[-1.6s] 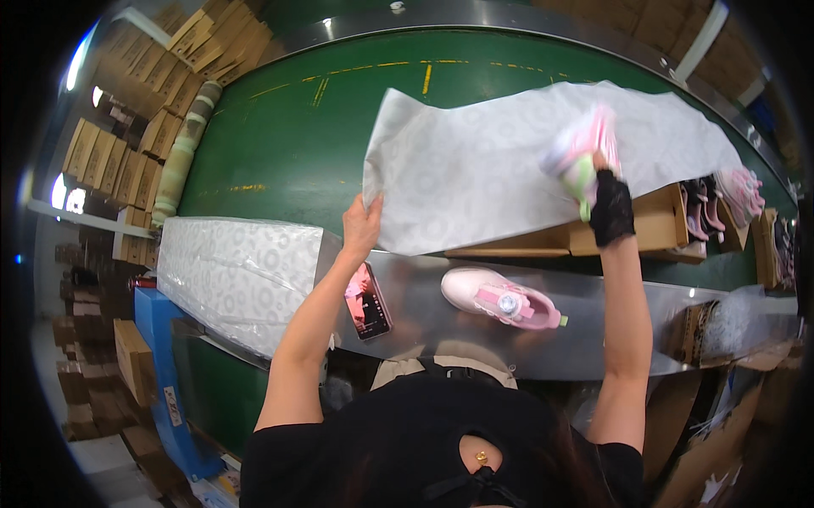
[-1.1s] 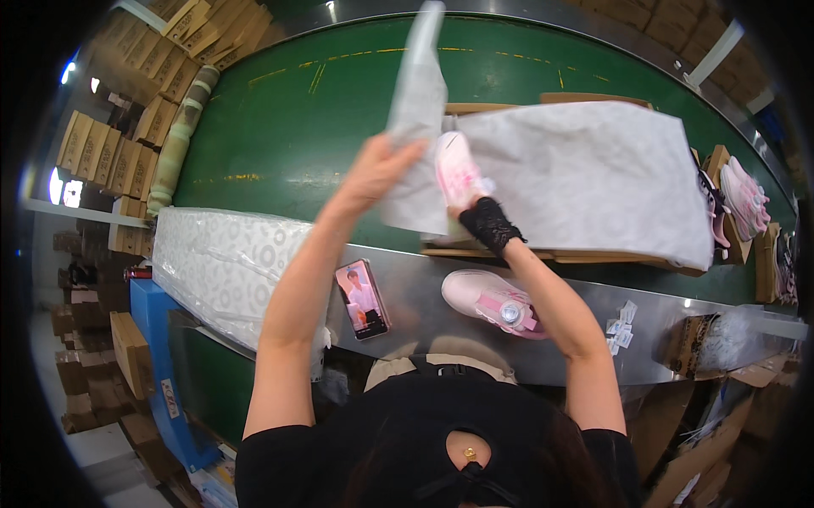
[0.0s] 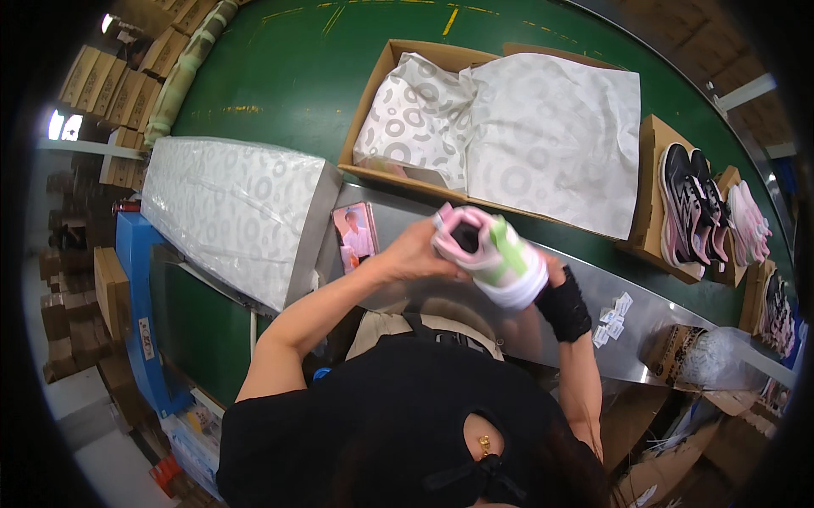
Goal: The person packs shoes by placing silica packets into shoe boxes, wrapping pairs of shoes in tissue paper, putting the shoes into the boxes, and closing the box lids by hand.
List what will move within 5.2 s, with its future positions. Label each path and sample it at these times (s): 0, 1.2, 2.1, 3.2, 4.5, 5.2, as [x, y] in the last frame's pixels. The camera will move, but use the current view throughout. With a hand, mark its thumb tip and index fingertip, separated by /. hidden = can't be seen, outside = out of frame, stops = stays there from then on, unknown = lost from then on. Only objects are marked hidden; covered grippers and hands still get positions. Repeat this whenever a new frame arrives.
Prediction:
brown cardboard shoe box: [452, 133] [493, 133] [496, 192] [203, 359] [121, 335] [188, 238]
patterned white tissue sheet: [509, 133] hidden hidden hidden hidden [235, 206]
black and pink sneaker: [680, 210] [680, 210] [680, 210] [661, 204] [454, 295] [454, 295]
black and pink sneaker: [710, 206] [710, 206] [710, 206] [690, 197] [492, 259] [492, 259]
left hand: [464, 279]/[474, 225] [428, 139]/[434, 143] [412, 171]/[436, 181] [204, 370]/[213, 350] [140, 280]/[160, 242] [229, 185]/[213, 164]
right hand: [542, 258]/[515, 249] [538, 204]/[532, 174] [573, 244]/[564, 196] [679, 237]/[692, 231] [334, 239]/[288, 199] [358, 162]/[365, 132]

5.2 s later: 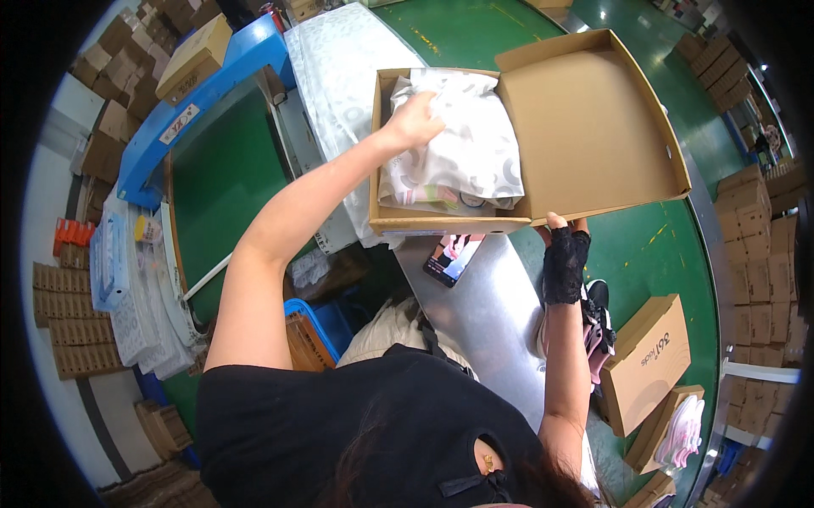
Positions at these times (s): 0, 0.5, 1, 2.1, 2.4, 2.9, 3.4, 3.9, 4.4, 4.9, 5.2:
brown cardboard shoe box: [502, 150] [516, 141] [481, 142] [226, 150] [334, 388] [334, 388] hidden hidden hidden hidden hidden
patterned white tissue sheet: [452, 142] [523, 114] hidden hidden hidden hidden hidden hidden hidden hidden hidden
brown cardboard shoe box: [646, 362] [646, 362] [646, 362] [646, 362] [646, 362] [646, 362] [651, 364] [626, 365] [621, 347] stops
black and pink sneaker: [588, 340] [588, 340] [588, 340] [570, 317] [564, 301] [495, 361] stops
black and pink sneaker: [600, 324] [600, 324] [600, 324] [600, 336] [593, 324] [539, 371] [533, 382] stops
small white silica packet: hidden hidden hidden hidden hidden hidden hidden hidden [557, 449] [607, 335] [607, 335]
left hand: [443, 119]/[439, 90] [429, 3]/[433, 3] [374, 140]/[387, 149] [203, 187]/[226, 191] [419, 214]/[422, 205] [536, 376]/[549, 357] [574, 375]/[603, 353] [559, 316]/[563, 306] [414, 153]/[413, 147] [391, 163]/[388, 154] [377, 136]/[373, 136]
right hand: [554, 211]/[563, 196] [542, 222]/[561, 198] [447, 234]/[443, 202] [581, 358]/[603, 344] [555, 340]/[569, 335] [513, 414]/[519, 418] [600, 381]/[635, 380] [581, 457]/[578, 459] [564, 454]/[568, 457] [544, 444]/[555, 423] outside

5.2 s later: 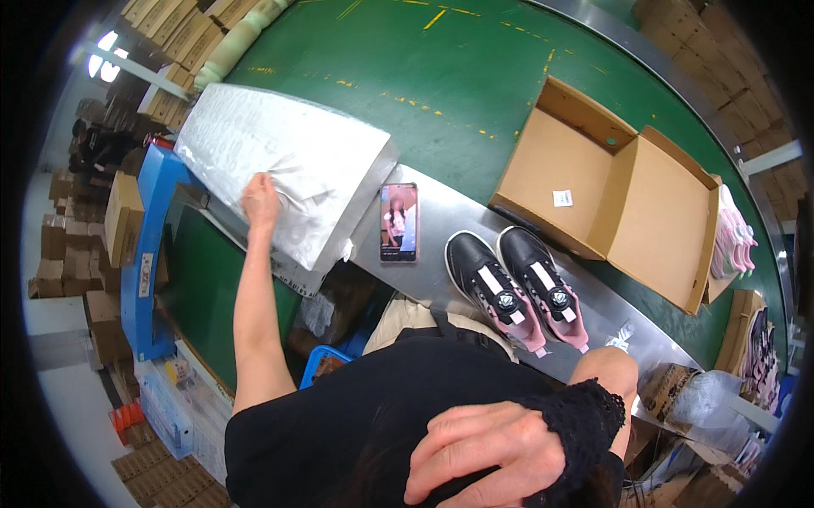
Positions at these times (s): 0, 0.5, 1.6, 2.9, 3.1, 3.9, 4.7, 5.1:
black and pink sneaker: [493, 290] [493, 290] [493, 290] [639, 190] [656, 219] [478, 177] hidden hidden
black and pink sneaker: [543, 286] [543, 286] [543, 286] [543, 286] [543, 286] [543, 286] [551, 242] [536, 140]
patterned white tissue sheet: [280, 165] [574, 146] [636, 173] [579, 158] [581, 150] [577, 138] [573, 147] [573, 147]
left hand: [266, 177]/[265, 178] [534, 83]/[519, 65] [493, 116]/[490, 128] [428, 112]/[421, 109] [422, 114]/[413, 111] [534, 113]/[524, 90] [521, 251]/[529, 201] [515, 149]/[503, 128]
right hand: outside/[452, 506] [498, 267]/[517, 168] [691, 327]/[684, 322] [658, 248]/[646, 242] [658, 255]/[651, 254] [578, 209]/[593, 188] [609, 257]/[576, 251] [588, 217]/[562, 213]

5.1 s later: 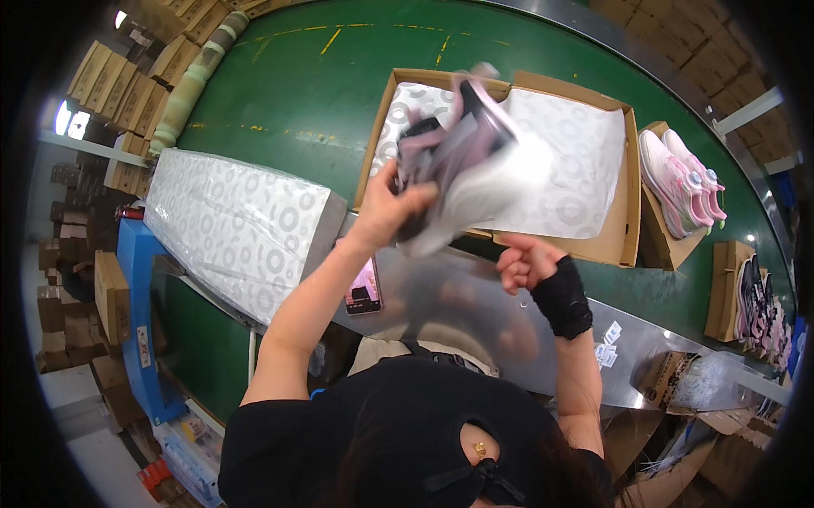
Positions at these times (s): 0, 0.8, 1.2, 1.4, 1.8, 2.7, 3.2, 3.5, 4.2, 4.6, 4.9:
brown cardboard shoe box: [502, 165] [483, 158] [486, 151] [481, 171] [249, 235] [211, 421] stops
brown cardboard shoe box: [664, 222] [664, 222] [664, 222] [664, 222] [664, 222] [664, 222] [664, 222] [664, 222] [600, 228] [622, 234] [577, 217]
pink and white sneaker: [669, 185] [669, 185] [669, 185] [669, 185] [669, 185] [669, 185] [581, 208] [496, 311] [472, 340] stops
pink and white sneaker: [694, 175] [694, 175] [694, 175] [694, 175] [694, 175] [625, 219] [615, 229] [557, 268] [519, 309] stops
left hand: [435, 191]/[424, 163] [402, 157]/[414, 178] [420, 141]/[435, 153] [407, 153]/[428, 161] [196, 290]/[211, 264] [295, 283]/[312, 276] [341, 293]/[355, 287] [354, 273]/[367, 267] [543, 209]/[514, 191] [520, 201]/[502, 178] [433, 202]/[433, 211]
right hand: [530, 243]/[504, 241] [530, 245]/[526, 212] [545, 226]/[532, 183] [564, 212]/[558, 168] [678, 248]/[686, 258] [587, 255]/[614, 232] [600, 224]/[607, 214] [541, 358]/[554, 337] [586, 294]/[596, 271] [650, 295]/[669, 278] [612, 323]/[628, 313]

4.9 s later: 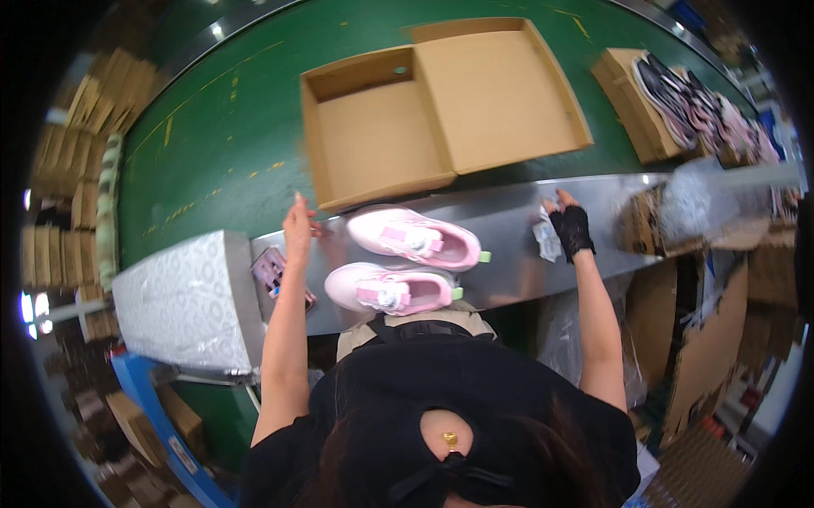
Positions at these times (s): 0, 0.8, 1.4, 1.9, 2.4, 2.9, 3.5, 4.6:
pink and white sneaker: [389, 291] [389, 291] [389, 291] [389, 291] [389, 291] [384, 291] [463, 97] hidden
small white silica packet: hidden [396, 134] [368, 133] hidden hidden hidden hidden hidden
patterned white tissue sheet: hidden [186, 305] [131, 297] [273, 74] [418, 119] [458, 77] [392, 123] [384, 128]
left hand: [305, 197]/[315, 205] [226, 300]/[209, 298] [93, 319]/[96, 306] outside [318, 196]/[282, 166] [336, 170]/[335, 173] [278, 199]/[271, 200] [357, 178]/[347, 148]
right hand: [547, 207]/[559, 189] [417, 178]/[400, 143] [402, 209]/[386, 183] [429, 75]/[417, 75] [631, 153]/[634, 162] [429, 302]/[431, 295] [486, 101]/[474, 110] [517, 133]/[539, 112]

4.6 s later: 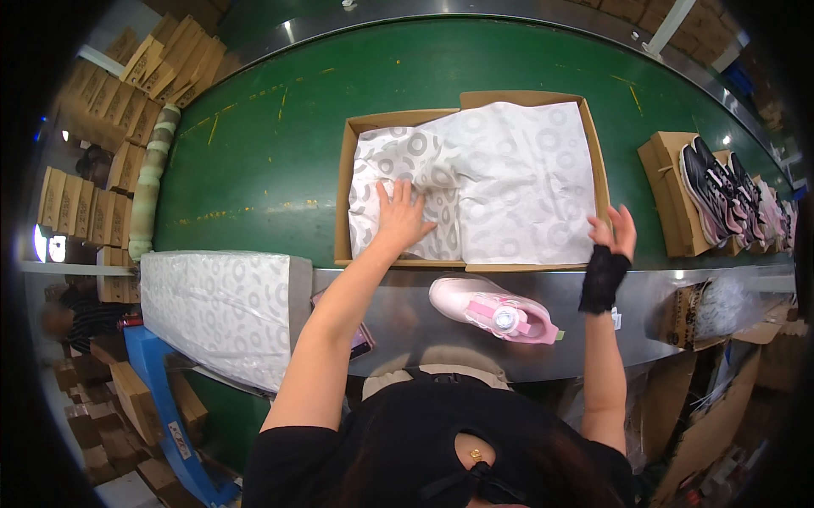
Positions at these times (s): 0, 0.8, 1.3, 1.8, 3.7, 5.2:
brown cardboard shoe box: [468, 184] [468, 184] [468, 184] [454, 183] [241, 477] hidden
pink and white sneaker: [495, 311] [470, 293] [395, 175] [468, 169] hidden hidden
patterned white tissue sheet: [471, 184] [452, 206] [452, 206] [452, 206] hidden hidden
pair of black and pink sneakers: [712, 190] [712, 190] [712, 190] [712, 190] [712, 190] [619, 207]
left hand: [428, 225]/[422, 191] [444, 328]/[441, 282] [375, 169]/[388, 171] [367, 191]/[381, 188] [449, 340]/[452, 339] [435, 343]/[435, 339]
right hand: [602, 225]/[624, 206] [502, 303]/[495, 295] [491, 306]/[481, 308] [520, 244]/[528, 214] [596, 279]/[600, 264] [615, 208]/[623, 192]

